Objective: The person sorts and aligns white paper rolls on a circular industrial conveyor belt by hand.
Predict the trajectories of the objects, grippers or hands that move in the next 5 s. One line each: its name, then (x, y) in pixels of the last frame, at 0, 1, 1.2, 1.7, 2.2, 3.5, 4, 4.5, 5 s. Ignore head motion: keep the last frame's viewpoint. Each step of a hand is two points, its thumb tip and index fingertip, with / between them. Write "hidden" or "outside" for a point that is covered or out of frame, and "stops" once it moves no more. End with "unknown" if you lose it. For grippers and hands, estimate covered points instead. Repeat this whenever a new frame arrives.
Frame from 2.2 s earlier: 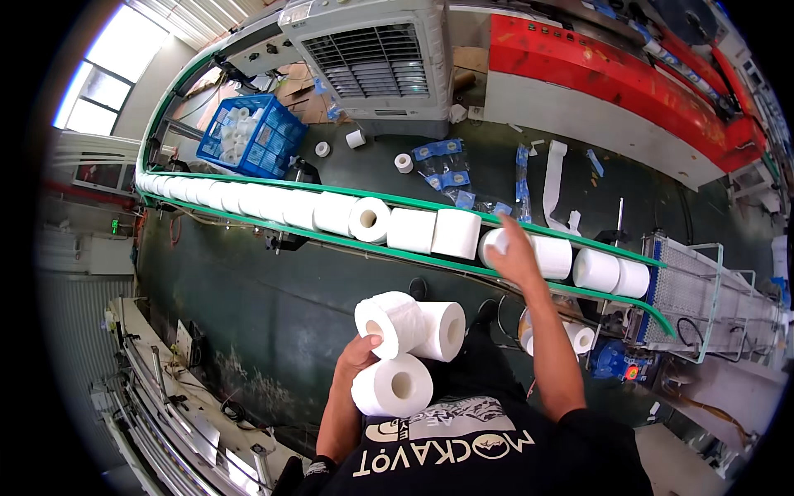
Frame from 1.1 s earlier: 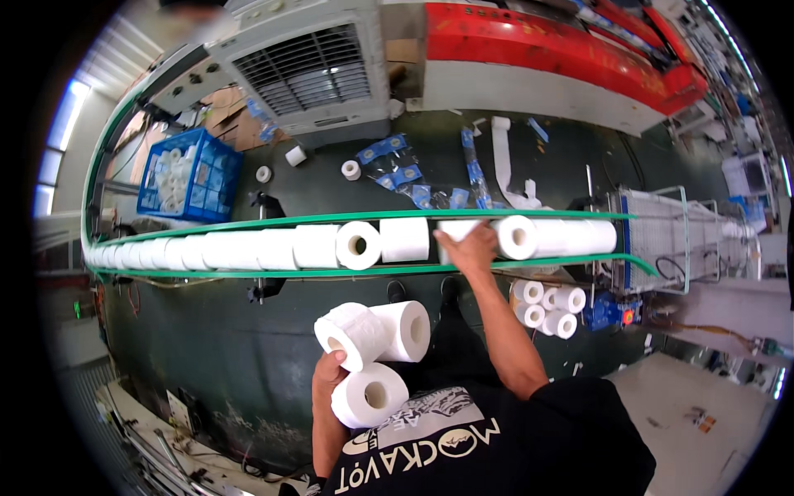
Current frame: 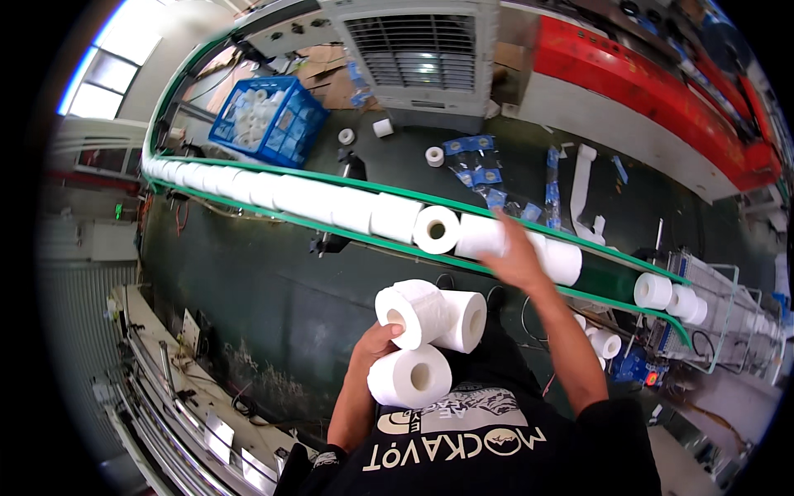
white paper roll: (412, 314) (388, 312) (397, 312) (443, 285) (481, 274) (506, 288) (511, 292) (517, 306) hidden
white paper roll: (462, 321) (441, 320) (449, 325) (486, 295) (519, 290) (531, 309) (536, 314) (534, 336) (556, 325)
white paper roll: (409, 377) (391, 375) (399, 376) (462, 357) (678, 307) (692, 306) (681, 307) hidden hidden
white paper roll: (435, 229) (459, 233) (446, 230) hidden hidden hidden hidden hidden hidden
left hand: (400, 329)/(418, 302) (373, 326)/(397, 304) (385, 328)/(405, 304) (439, 296)/(455, 297) (477, 284)/(483, 263) (511, 302)/(498, 276) (516, 305)/(508, 279) (525, 309)/(514, 291) (541, 315)/(521, 303)
right hand: (484, 257)/(499, 212) (470, 234)/(482, 224) (480, 264)/(486, 251) (469, 392)/(484, 342) (679, 318)/(684, 309) (687, 307)/(701, 304) (692, 301)/(695, 301) (704, 315)/(708, 326) (710, 311)/(708, 320)

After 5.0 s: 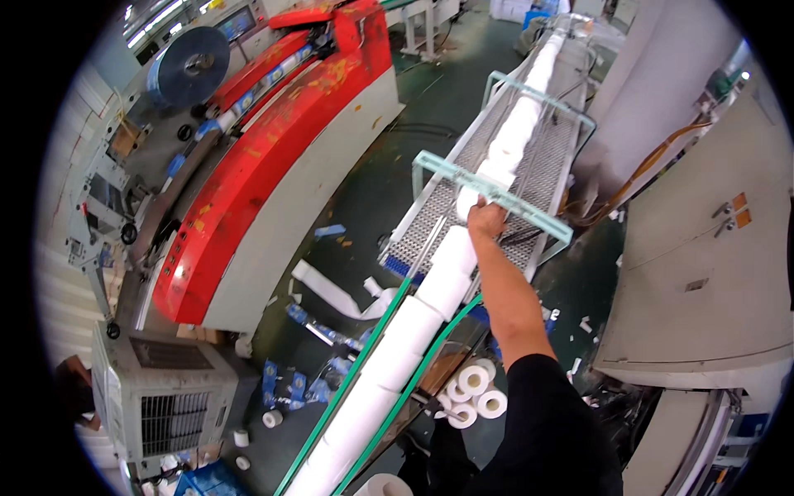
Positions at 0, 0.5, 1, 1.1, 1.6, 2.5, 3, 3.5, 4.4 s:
white paper roll: hidden hidden hidden hidden outside outside (536, 457) (577, 426) (610, 383)
white paper roll: (386, 487) hidden hidden hidden outside (466, 493) (551, 418) (575, 388) (595, 347)
right hand: (482, 198)/(497, 199) (481, 184)/(487, 177) (479, 185)/(487, 179) (489, 195)/(495, 189) (482, 185)/(500, 183) (594, 307)/(595, 295) (515, 192)/(495, 166) (492, 203)/(462, 188) (469, 203)/(471, 172)

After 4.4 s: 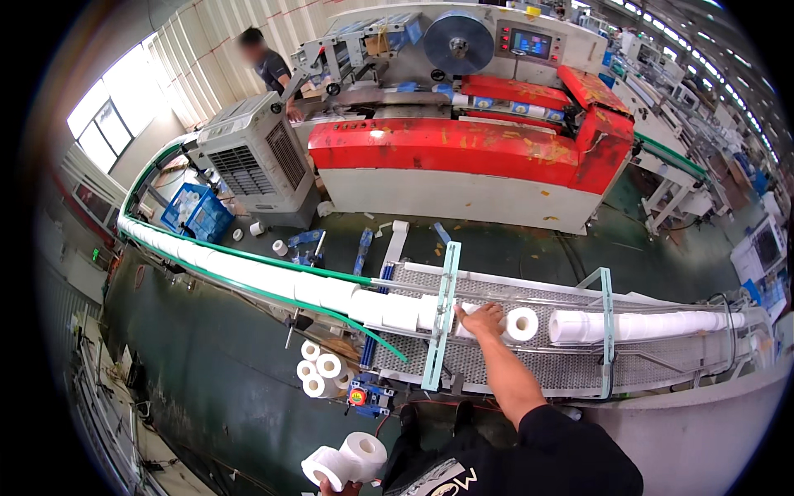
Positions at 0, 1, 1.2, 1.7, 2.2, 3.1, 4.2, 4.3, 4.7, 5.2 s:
white paper roll: (328, 469) (478, 480) outside outside (358, 459) (307, 487) (411, 441) (471, 464) outside (654, 491)
white paper roll: (362, 455) outside outside outside (379, 458) (322, 479) (448, 455) (500, 482) outside (677, 485)
white paper roll: (521, 324) (521, 324) (521, 324) (521, 324) (521, 324) (431, 307) hidden hidden hidden hidden
left hand: (342, 485)/(330, 471) (468, 488)/(485, 471) outside outside (351, 464)/(363, 450) (297, 494)/(313, 483) (400, 443)/(413, 426) (465, 466)/(476, 449) outside (656, 491)/(655, 486)
right hand: (457, 309)/(495, 302) outside/(520, 485) outside outside (484, 384)/(486, 363) (424, 319)/(422, 288) (437, 489)/(465, 442) outside/(525, 466) outside (667, 489)/(674, 476)

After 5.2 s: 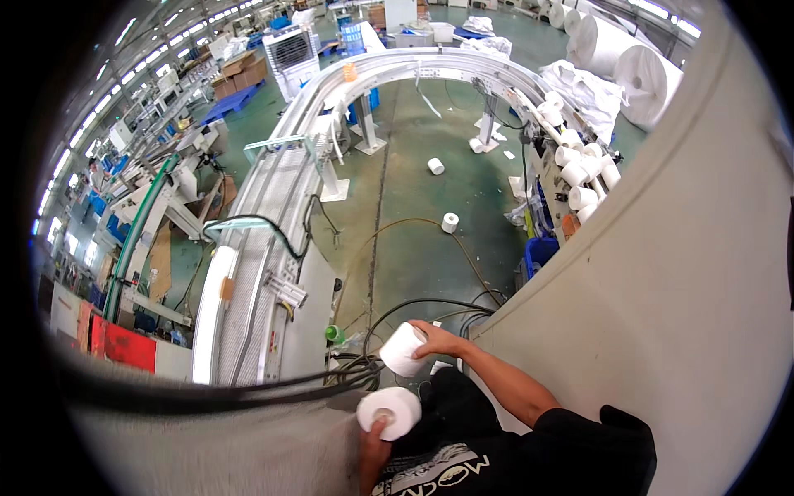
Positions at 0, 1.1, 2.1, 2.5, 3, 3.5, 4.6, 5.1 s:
white paper roll: (388, 413) (345, 176) (420, 265) (376, 280) (325, 152) (396, 101) (531, 89) (541, 82)
white paper roll: (404, 350) (331, 165) (230, 282) (216, 290) hidden hidden hidden hidden
white paper roll: hidden hidden hidden hidden hidden (499, 54) (543, 66) (554, 65)
white paper roll: hidden hidden hidden hidden hidden hidden (539, 106) (555, 93)
left hand: (381, 420)/(382, 407) (343, 174)/(337, 182) (419, 257)/(419, 268) (376, 278)/(375, 280) (328, 153)/(321, 160) (393, 106)/(391, 102) (529, 86)/(530, 90) (541, 83)/(542, 86)
right hand: (416, 356)/(409, 323) (349, 171)/(339, 173) (227, 277)/(227, 275) (239, 259)/(237, 266) (335, 143)/(325, 146) (399, 96)/(404, 96) (535, 108)/(549, 112) (555, 103)/(561, 107)

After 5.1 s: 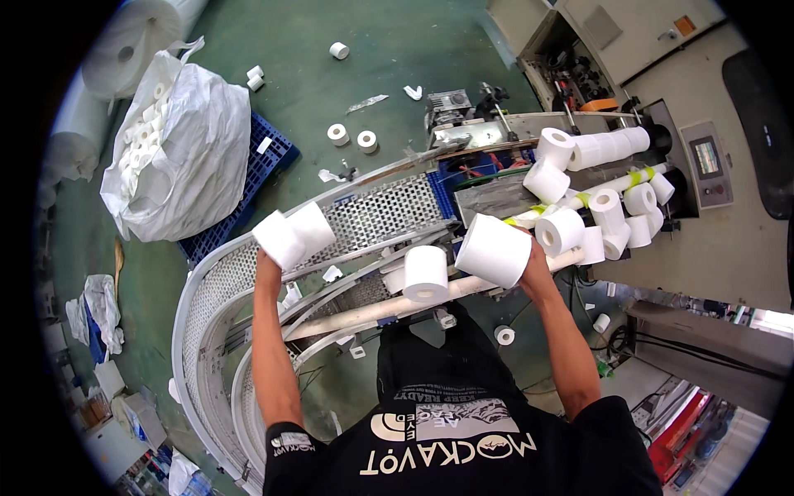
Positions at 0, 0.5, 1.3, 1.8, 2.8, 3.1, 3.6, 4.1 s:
white paper roll: (279, 239) (224, 263) (262, 247) (219, 281) (330, 233) (264, 261) (227, 274) (181, 314)
white paper roll: (310, 228) (234, 243) (266, 260) (236, 264) (380, 229) (298, 254) hidden hidden
white paper roll: (494, 250) (350, 213) (177, 319) (177, 319) hidden hidden hidden hidden
white paper roll: (426, 274) (426, 274) (364, 219) (284, 248) hidden hidden hidden hidden
white paper roll: (546, 181) (546, 181) (546, 181) (546, 181) (525, 203) (551, 207) (559, 188) (357, 220)
left hand: (288, 240)/(292, 232) (232, 265)/(237, 259) (291, 268)/(278, 257) (214, 280)/(216, 270) (364, 240)/(354, 221) (288, 259)/(278, 253) (223, 270)/(222, 261) (181, 316)/(181, 313)
right hand: (504, 247)/(504, 228) (382, 200)/(386, 189) (378, 217)/(377, 208) (480, 202)/(509, 181) (526, 216)/(537, 212) (554, 209)/(562, 210) (565, 187)/(571, 172) (371, 212)/(382, 204)

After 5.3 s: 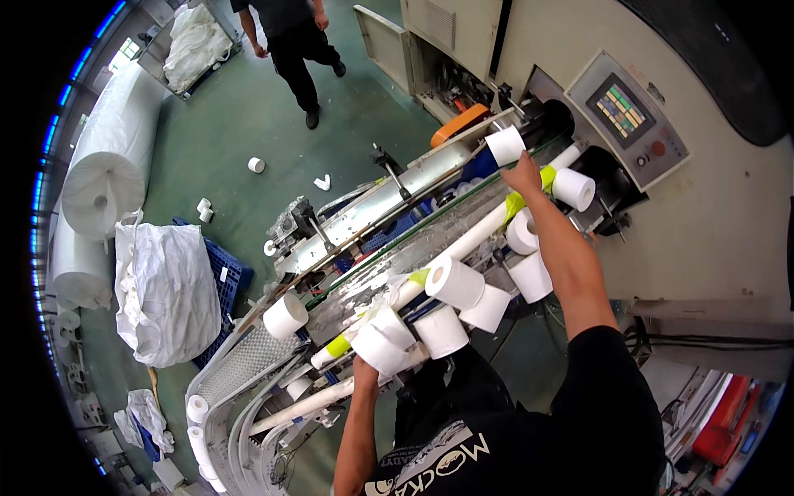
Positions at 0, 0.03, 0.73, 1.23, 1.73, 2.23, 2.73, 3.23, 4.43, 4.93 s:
white paper roll: (378, 348) (377, 348) (366, 359) (367, 354) (380, 352) (245, 386) (223, 378) (208, 400) (316, 484) outside
white paper roll: (392, 329) (391, 328) (385, 334) (386, 331) (390, 332) (259, 363) (235, 370) hidden hidden hidden
white paper roll: (505, 145) (505, 145) (509, 141) (332, 280) (332, 280) (332, 280) hidden hidden hidden hidden
white paper roll: (454, 283) (454, 283) (454, 283) (454, 283) (449, 284) (446, 260) (348, 283) (329, 276) (238, 317) (238, 317)
left hand: (377, 340)/(375, 331) (375, 340)/(372, 330) (390, 347)/(376, 333) (384, 338)/(365, 327) (381, 347)/(371, 339) (259, 375)/(248, 371) (215, 378)/(220, 372) (205, 405)/(206, 402) (327, 482)/(322, 477) outside
right hand: (507, 170)/(525, 151) (506, 170)/(526, 149) (502, 159)/(526, 129) (484, 145)/(482, 138) (468, 272)/(451, 245) (455, 268)/(446, 238) (350, 266)/(358, 260) (323, 263)/(333, 259) outside/(304, 484) outside

